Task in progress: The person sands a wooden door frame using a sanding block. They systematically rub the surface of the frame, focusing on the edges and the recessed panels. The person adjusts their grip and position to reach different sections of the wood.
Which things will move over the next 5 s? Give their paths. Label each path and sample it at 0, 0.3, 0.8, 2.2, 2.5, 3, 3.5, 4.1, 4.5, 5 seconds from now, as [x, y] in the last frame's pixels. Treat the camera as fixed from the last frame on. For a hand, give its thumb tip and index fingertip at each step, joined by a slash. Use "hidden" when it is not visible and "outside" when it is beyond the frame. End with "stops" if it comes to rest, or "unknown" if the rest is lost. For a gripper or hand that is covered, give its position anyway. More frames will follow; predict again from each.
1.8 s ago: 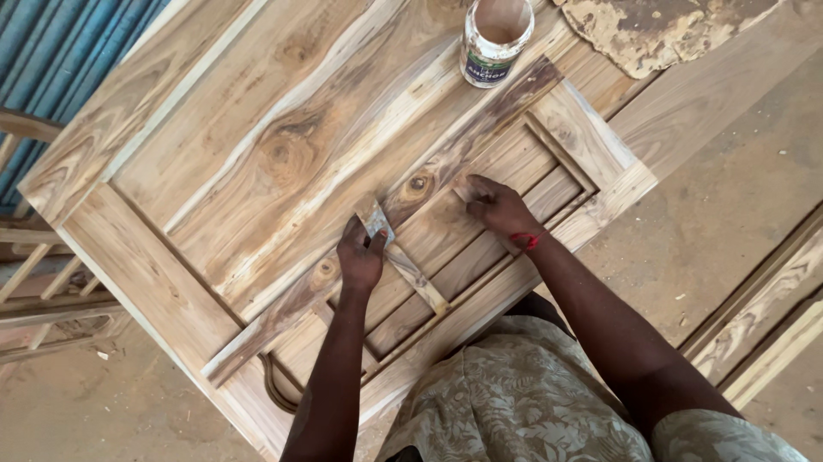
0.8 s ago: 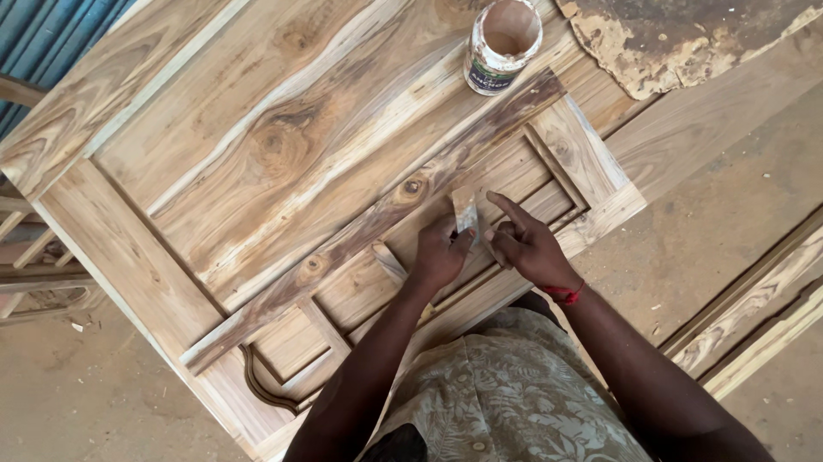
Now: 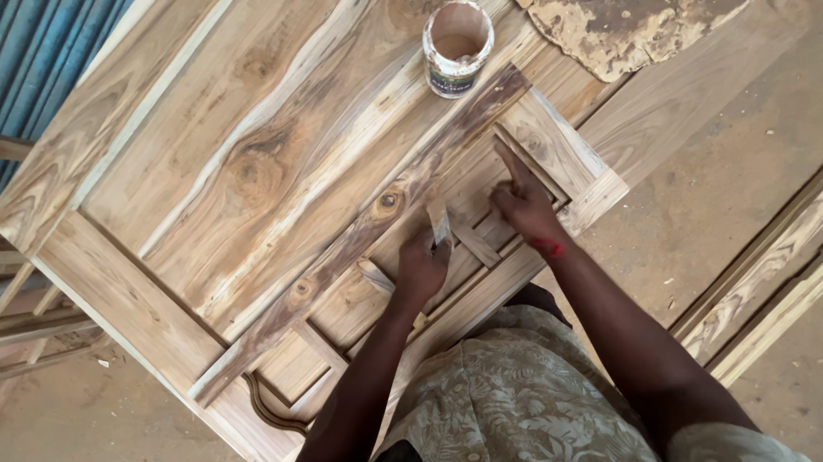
small flat metal putty scraper: [441, 227] [458, 276] [452, 279] [452, 278] [453, 278] [459, 269] [446, 254] [434, 267] [544, 217] [510, 209]
left hand: [450, 243]/[446, 235] [464, 289]/[463, 280] [460, 289]/[465, 286] [460, 288]/[465, 286] [459, 288]/[464, 283] [466, 280]/[468, 272] [455, 269]/[455, 264] [450, 274]/[447, 268] [560, 229]/[558, 214] [454, 283]/[434, 289]
right hand: [491, 195]/[496, 148] [476, 183]/[500, 130] [481, 188]/[502, 137] [485, 176]/[499, 130] [490, 179]/[500, 133] [531, 188]/[511, 149] [591, 200]/[553, 169] [582, 184]/[556, 172] [548, 222]/[542, 217] [525, 205]/[504, 211]

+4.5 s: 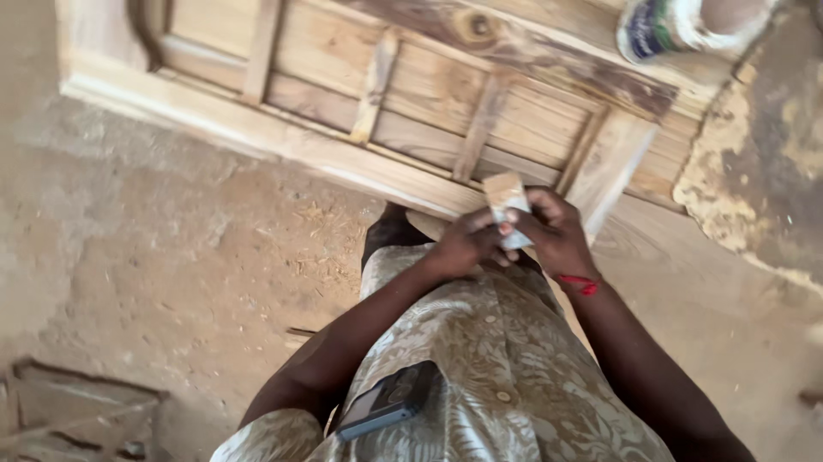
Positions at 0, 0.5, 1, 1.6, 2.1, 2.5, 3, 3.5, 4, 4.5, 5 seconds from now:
small flat metal putty scraper: [509, 209] [501, 175] [464, 170] [468, 173] [480, 181] [460, 183] [667, 176] outside outside outside [809, 146]
left hand: [503, 228]/[513, 220] [386, 161]/[368, 142] [391, 171]/[370, 150] [389, 175]/[368, 160] [390, 171]/[369, 159] [390, 168]/[370, 151] [390, 159]/[371, 141] [395, 158]/[378, 155] [391, 166]/[373, 162] [402, 170]/[385, 164] [410, 167]/[395, 152]
right hand: [511, 214]/[511, 206] [510, 187]/[496, 170] [496, 170]/[467, 185] [484, 196]/[466, 178] [492, 207]/[477, 194] [478, 209]/[466, 193] [697, 180]/[676, 151] outside outside outside [799, 144]/[814, 126]

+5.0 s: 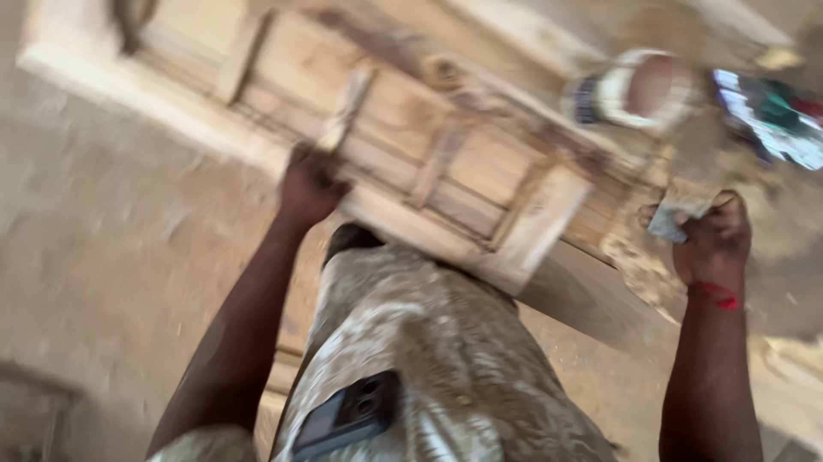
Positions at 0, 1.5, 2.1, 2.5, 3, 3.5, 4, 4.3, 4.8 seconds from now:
small flat metal putty scraper: [676, 216] [404, 210] [398, 201] [424, 217] [425, 218] [423, 209] [409, 207] [419, 202] [439, 192]
left hand: [349, 184]/[335, 169] [345, 194]/[322, 180] [343, 195]/[321, 182] [344, 195]/[321, 180] [340, 194]/[319, 179] [334, 196]/[314, 181] [336, 195]/[314, 180] [328, 194]/[313, 178] [326, 181]/[310, 174]
right hand: [670, 213]/[680, 200] [411, 229]/[398, 210] [401, 217]/[394, 202] [434, 234]/[420, 226] [435, 244]/[419, 224] [431, 235]/[416, 214] [418, 232]/[409, 215] [428, 234]/[420, 226] [443, 212]/[432, 184]

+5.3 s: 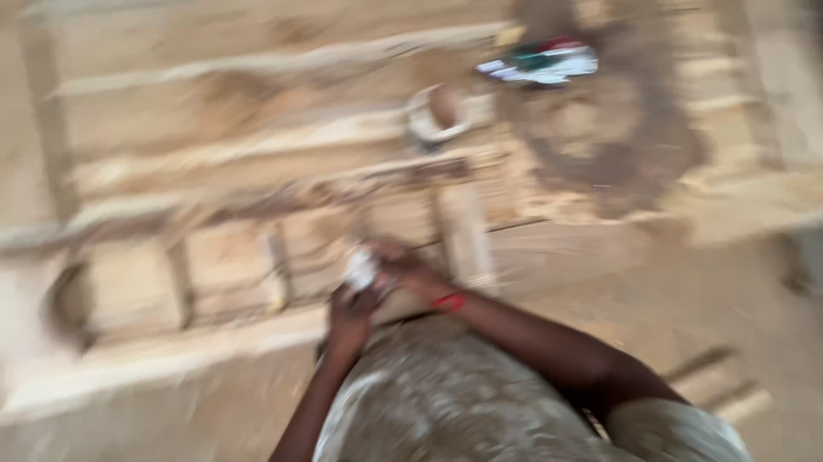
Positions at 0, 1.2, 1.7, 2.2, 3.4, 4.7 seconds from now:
small flat metal putty scraper: [361, 268] [315, 279] [306, 307] [305, 310] [308, 309] [309, 303]
left hand: [378, 280]/[382, 276] [331, 292]/[336, 290] [321, 317]/[327, 321] [321, 318]/[327, 322] [324, 318]/[329, 322] [327, 314]/[331, 316]
right hand: [377, 261]/[365, 239] [403, 267]/[383, 253] [409, 313]/[386, 288] [408, 299]/[389, 289] [404, 307]/[388, 294] [421, 286]/[386, 291]

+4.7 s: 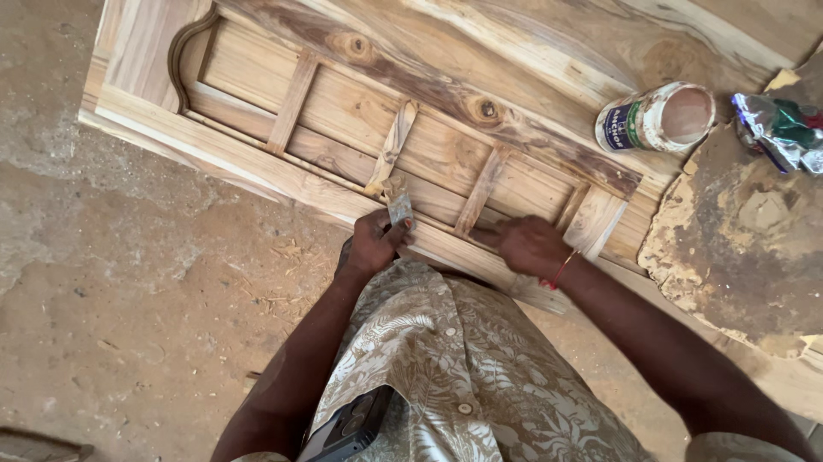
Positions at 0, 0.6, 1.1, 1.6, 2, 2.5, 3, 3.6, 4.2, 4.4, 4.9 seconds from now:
small flat metal putty scraper: [397, 201] [395, 197] [397, 194] [402, 193] [401, 188] [424, 166] [522, 143] [502, 125] [522, 136] [523, 156] [526, 208]
left hand: [410, 222]/[409, 225] [406, 214]/[406, 218] [405, 213]/[406, 218] [405, 215]/[404, 218] [400, 209]/[400, 214] [421, 177]/[429, 189] [423, 219]/[423, 224] [417, 226]/[422, 228] [418, 222]/[423, 227] [415, 221]/[417, 226] [405, 184]/[419, 190]
right hand: [512, 246]/[473, 231] [484, 245]/[470, 228] [497, 187]/[522, 143] [492, 165]/[509, 129] [489, 148]/[517, 122] [449, 187]/[461, 165] [518, 155]/[521, 139] [482, 162]/[496, 125] [520, 162]/[518, 135] [496, 161]/[501, 129] [525, 218]/[530, 201]

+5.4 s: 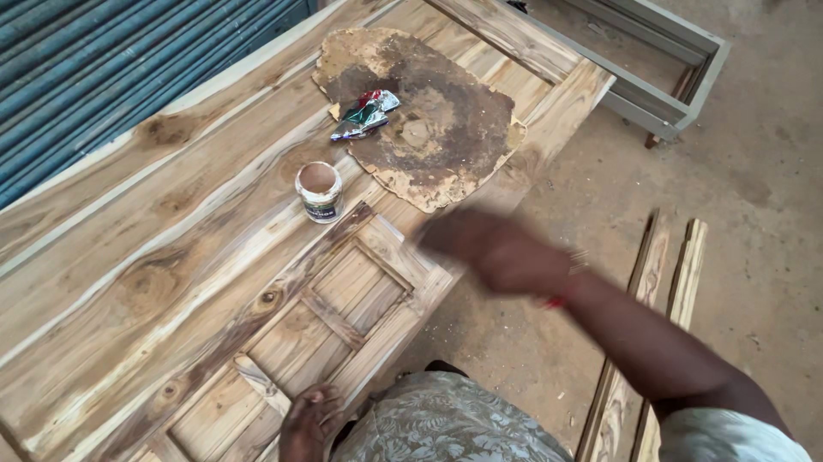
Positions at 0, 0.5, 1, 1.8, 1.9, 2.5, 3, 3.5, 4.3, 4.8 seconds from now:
small flat metal putty scraper: [427, 239] [376, 315] [355, 321] outside outside outside outside outside outside outside
left hand: [314, 400]/[323, 388] outside outside outside outside outside outside outside outside outside
right hand: [490, 255]/[444, 238] [386, 318]/[368, 311] [359, 325]/[348, 312] outside outside outside outside outside outside outside

